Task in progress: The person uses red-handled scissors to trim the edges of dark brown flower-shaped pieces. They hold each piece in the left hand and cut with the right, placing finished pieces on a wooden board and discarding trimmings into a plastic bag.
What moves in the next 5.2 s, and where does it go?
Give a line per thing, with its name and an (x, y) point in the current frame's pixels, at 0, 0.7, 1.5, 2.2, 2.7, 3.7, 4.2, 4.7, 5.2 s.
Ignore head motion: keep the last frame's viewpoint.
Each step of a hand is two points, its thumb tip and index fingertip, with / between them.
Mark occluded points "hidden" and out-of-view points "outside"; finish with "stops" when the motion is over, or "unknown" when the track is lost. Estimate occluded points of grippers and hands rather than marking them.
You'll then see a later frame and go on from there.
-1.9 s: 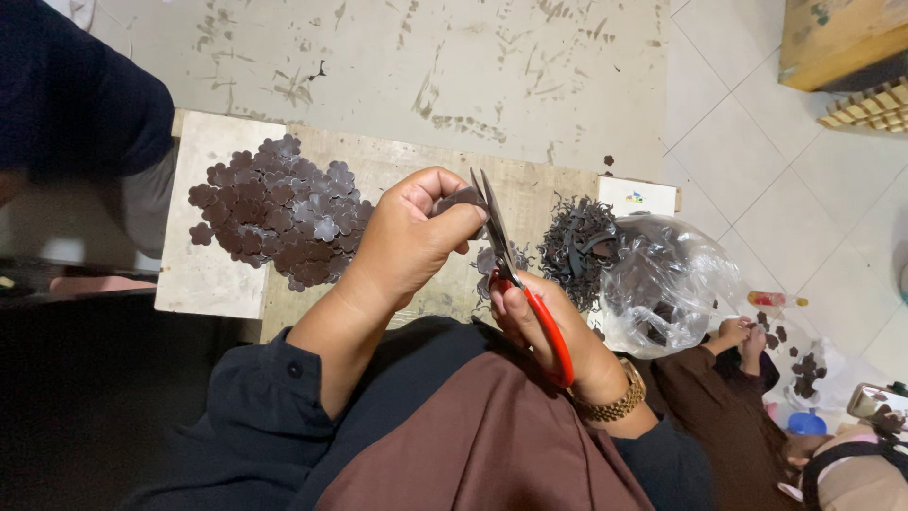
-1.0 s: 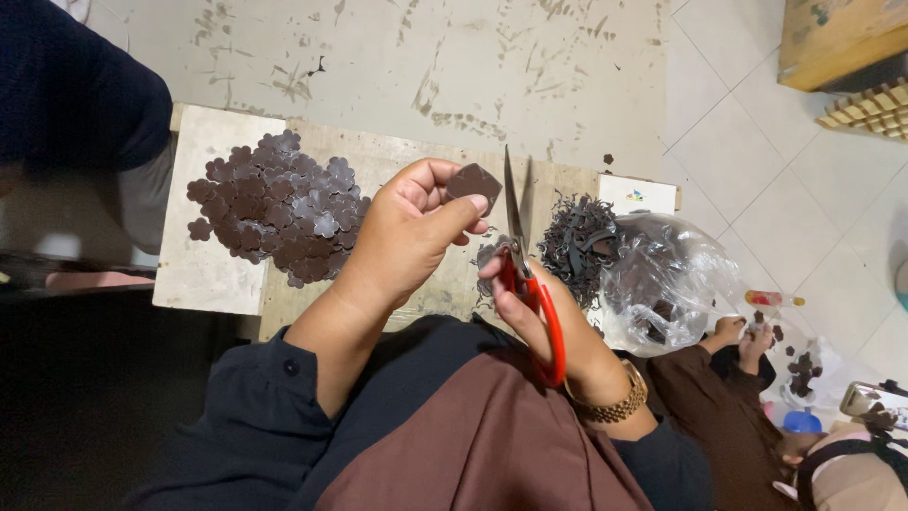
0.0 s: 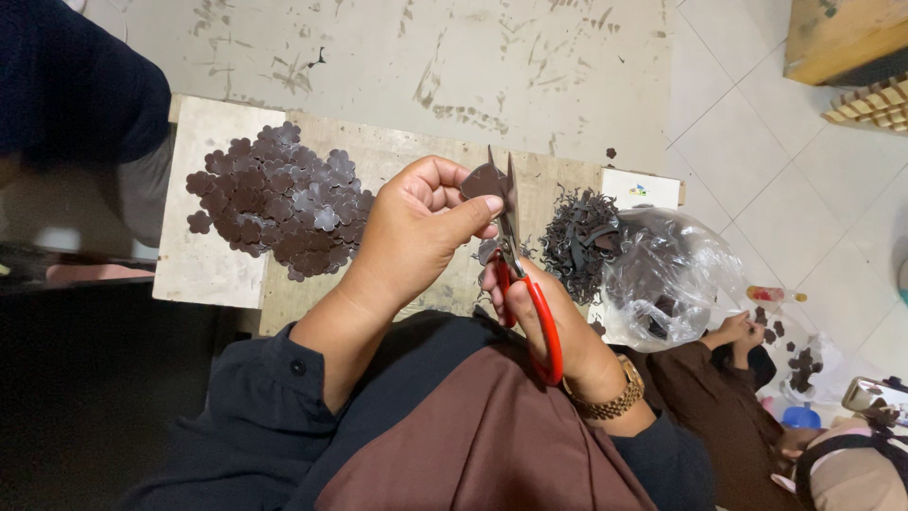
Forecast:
dark brown flower-shaped piece: (485, 187) (484, 189) (488, 199) (487, 197) (491, 209) (486, 216) (489, 212) (494, 209) (500, 210)
left hand: (492, 200)/(483, 188) (491, 203)/(481, 190) (491, 207)/(485, 205) (493, 204)/(492, 202) (497, 218)/(498, 217) (492, 221)/(493, 221) (491, 214)/(493, 219) (498, 215)/(495, 217) (506, 210)/(502, 212)
right hand: (516, 283)/(485, 287) (522, 283)/(486, 295) (523, 287)/(486, 299) (532, 293)/(484, 304) (532, 292)/(484, 292) (536, 299)/(496, 311) (537, 304)/(485, 305) (527, 290)/(494, 305) (524, 281)/(498, 302)

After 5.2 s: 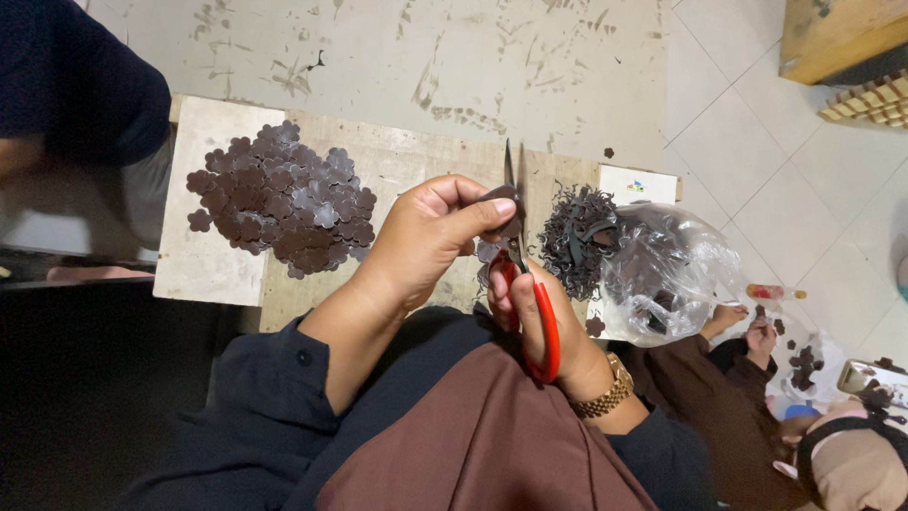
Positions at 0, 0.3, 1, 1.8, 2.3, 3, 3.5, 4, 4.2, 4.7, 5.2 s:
dark brown flower-shaped piece: (498, 204) (480, 197) (476, 207) (474, 211) (471, 210) (467, 196) (472, 199) (471, 201) (469, 201) (470, 205) (467, 209)
left hand: (504, 204)/(501, 207) (480, 195)/(485, 195) (482, 202)/(486, 213) (483, 206)/(483, 215) (480, 205)/(484, 211) (473, 203)/(480, 192) (479, 204)/(467, 178) (477, 205)/(463, 181) (479, 209)/(463, 181) (474, 211)/(458, 182) (473, 211)/(453, 186)
right hand: (523, 275)/(497, 297) (517, 280)/(491, 297) (522, 282)/(489, 301) (523, 296)/(487, 304) (510, 281)/(499, 302) (496, 294)/(490, 264) (520, 294)/(477, 287) (522, 295)/(493, 303) (520, 292)/(499, 309) (521, 291)/(486, 305) (518, 289)/(497, 311)

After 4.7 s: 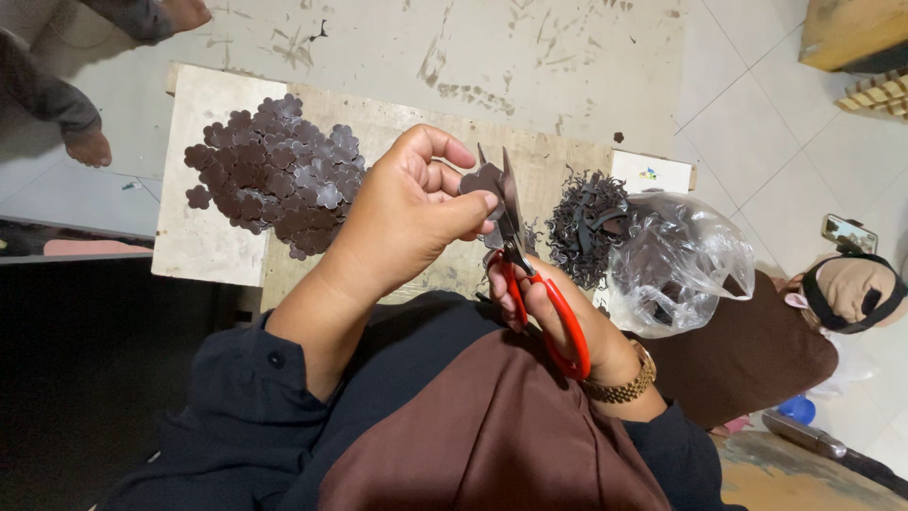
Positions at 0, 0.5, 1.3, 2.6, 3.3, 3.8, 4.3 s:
dark brown flower-shaped piece: (482, 187) (479, 191) (489, 199) (509, 209) (499, 211) (502, 220) (507, 214)
left hand: (486, 194)/(469, 163) (486, 193)/(464, 167) (495, 205)/(490, 199) (508, 207)/(507, 207) (494, 205)/(494, 200) stops

